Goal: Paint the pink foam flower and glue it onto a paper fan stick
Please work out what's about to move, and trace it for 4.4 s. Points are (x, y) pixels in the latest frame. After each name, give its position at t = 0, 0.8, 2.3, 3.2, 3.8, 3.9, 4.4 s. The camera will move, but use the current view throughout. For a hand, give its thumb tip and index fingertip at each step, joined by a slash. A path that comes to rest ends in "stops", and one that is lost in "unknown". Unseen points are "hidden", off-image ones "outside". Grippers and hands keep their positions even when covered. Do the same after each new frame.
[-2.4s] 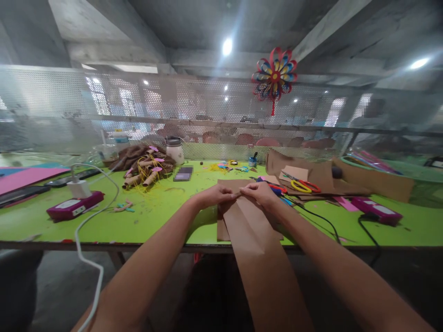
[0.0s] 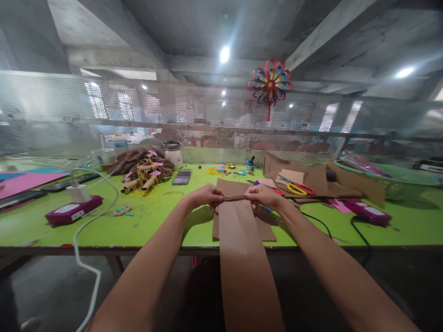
long brown paper strip: (244, 260) (210, 254) (241, 268) (245, 274) (247, 272) (246, 270) (242, 252)
left hand: (228, 200)/(225, 204) (236, 205)/(240, 204) (233, 209)/(232, 210) (220, 210)/(231, 211) (234, 213)/(231, 213) (234, 213)/(231, 213) (234, 200)/(229, 209)
right hand: (244, 197)/(248, 201) (239, 201)/(235, 199) (241, 209)/(240, 211) (251, 209)/(244, 211) (243, 212)/(243, 211) (243, 212)/(244, 213) (245, 208)/(242, 210)

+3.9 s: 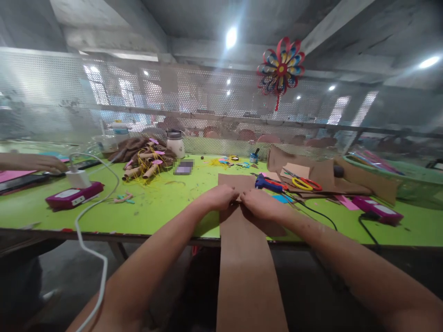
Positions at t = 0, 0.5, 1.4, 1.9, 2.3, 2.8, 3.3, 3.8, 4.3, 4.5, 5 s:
long brown paper strip: (246, 262) (243, 244) (250, 254) (250, 251) (253, 246) (255, 247) (252, 241) (248, 243) (241, 239) stops
left hand: (235, 205)/(232, 204) (236, 192)/(230, 200) (236, 197)/(229, 202) (236, 192)/(230, 199) (238, 190)/(230, 198) (238, 190)/(230, 198) (237, 188)/(227, 197) (234, 189)/(231, 195) (237, 189)/(237, 192) (236, 190)/(234, 194) (233, 191)/(229, 195)
right hand: (245, 205)/(245, 206) (247, 201)/(244, 202) (243, 195)/(241, 197) (238, 189)/(244, 198) (240, 187)/(243, 192) (241, 188)/(242, 194) (243, 185)/(245, 189) (244, 187)/(243, 192) (239, 187)/(239, 192) (239, 187)/(240, 193) (242, 185)/(248, 193)

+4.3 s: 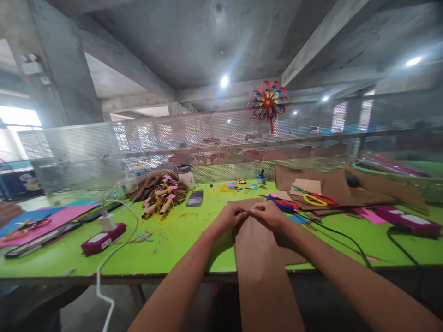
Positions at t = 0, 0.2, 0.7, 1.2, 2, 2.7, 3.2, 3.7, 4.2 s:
long brown paper strip: (262, 269) (265, 269) (263, 271) (261, 270) (259, 267) (244, 262) (289, 266) (262, 279) (257, 281)
left hand: (249, 214)/(250, 216) (248, 215)/(248, 219) (245, 217)/(243, 221) (240, 213)/(235, 220) (237, 208)/(234, 215) (250, 214)/(253, 218) unknown
right hand: (250, 212)/(252, 217) (250, 212)/(253, 217) (253, 209)/(260, 217) (254, 206)/(264, 215) (260, 198)/(262, 206) (254, 211)/(250, 211) (253, 214)/(256, 220) (254, 222)/(261, 227) (258, 227)/(256, 230)

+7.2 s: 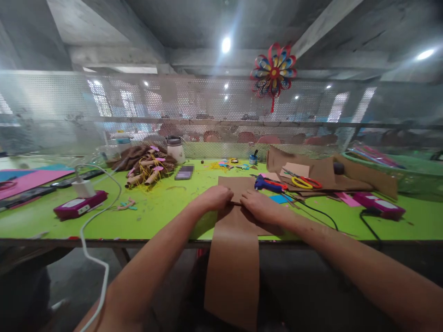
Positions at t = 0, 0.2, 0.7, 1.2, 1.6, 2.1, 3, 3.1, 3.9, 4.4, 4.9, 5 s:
long brown paper strip: (234, 258) (235, 258) (234, 256) (242, 251) (241, 254) (242, 255) (249, 250) (248, 251) (248, 254) (252, 253) stops
left hand: (229, 203)/(227, 204) (224, 203)/(226, 205) (224, 204)/(227, 204) (230, 189)/(226, 199) (232, 194)/(229, 199) (237, 193)/(235, 197) (236, 193)/(227, 199) (236, 193)/(228, 199) (236, 197)/(230, 203) (236, 195)/(225, 202) stops
right hand: (245, 207)/(245, 207) (245, 208)/(244, 208) (244, 209)/(243, 209) (240, 194)/(239, 195) (242, 193)/(236, 187) (239, 191)/(245, 199) unknown

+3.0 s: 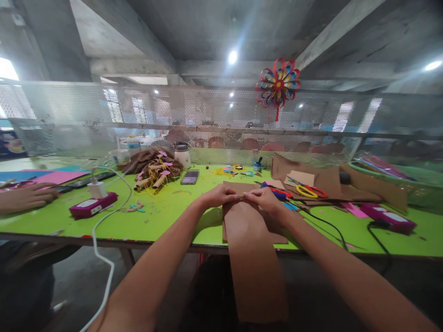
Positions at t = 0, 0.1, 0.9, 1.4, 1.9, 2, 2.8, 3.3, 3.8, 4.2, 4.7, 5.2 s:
long brown paper strip: (253, 256) (253, 258) (253, 261) (257, 259) (257, 259) (256, 257) (248, 264) (253, 263) (251, 262) (257, 253) (231, 246) (308, 252)
left hand: (241, 198)/(232, 205) (241, 198)/(233, 205) (241, 202)/(234, 208) (241, 201)/(230, 207) (239, 201)/(229, 208) (239, 200)/(229, 207) (237, 206)/(230, 212) (239, 202)/(233, 209) (242, 204)/(235, 209) (241, 197)/(237, 204) (243, 202)/(246, 205) unknown

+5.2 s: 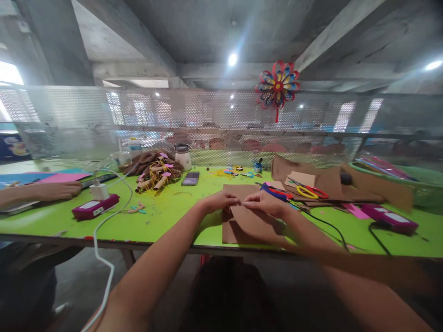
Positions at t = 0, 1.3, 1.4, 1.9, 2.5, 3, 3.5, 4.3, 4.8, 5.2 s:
long brown paper strip: (308, 253) (249, 272) (248, 273) (251, 273) (250, 274) (248, 273) (240, 262) (262, 259) (260, 259) (258, 254)
right hand: (247, 206)/(245, 210) (242, 209)/(242, 211) (243, 209)/(242, 211) (248, 209)/(247, 211) (251, 210)/(250, 211) (253, 211)/(251, 213) (245, 203)/(245, 204) (241, 199)/(232, 198) (244, 202)/(239, 202) (247, 191)/(252, 203)

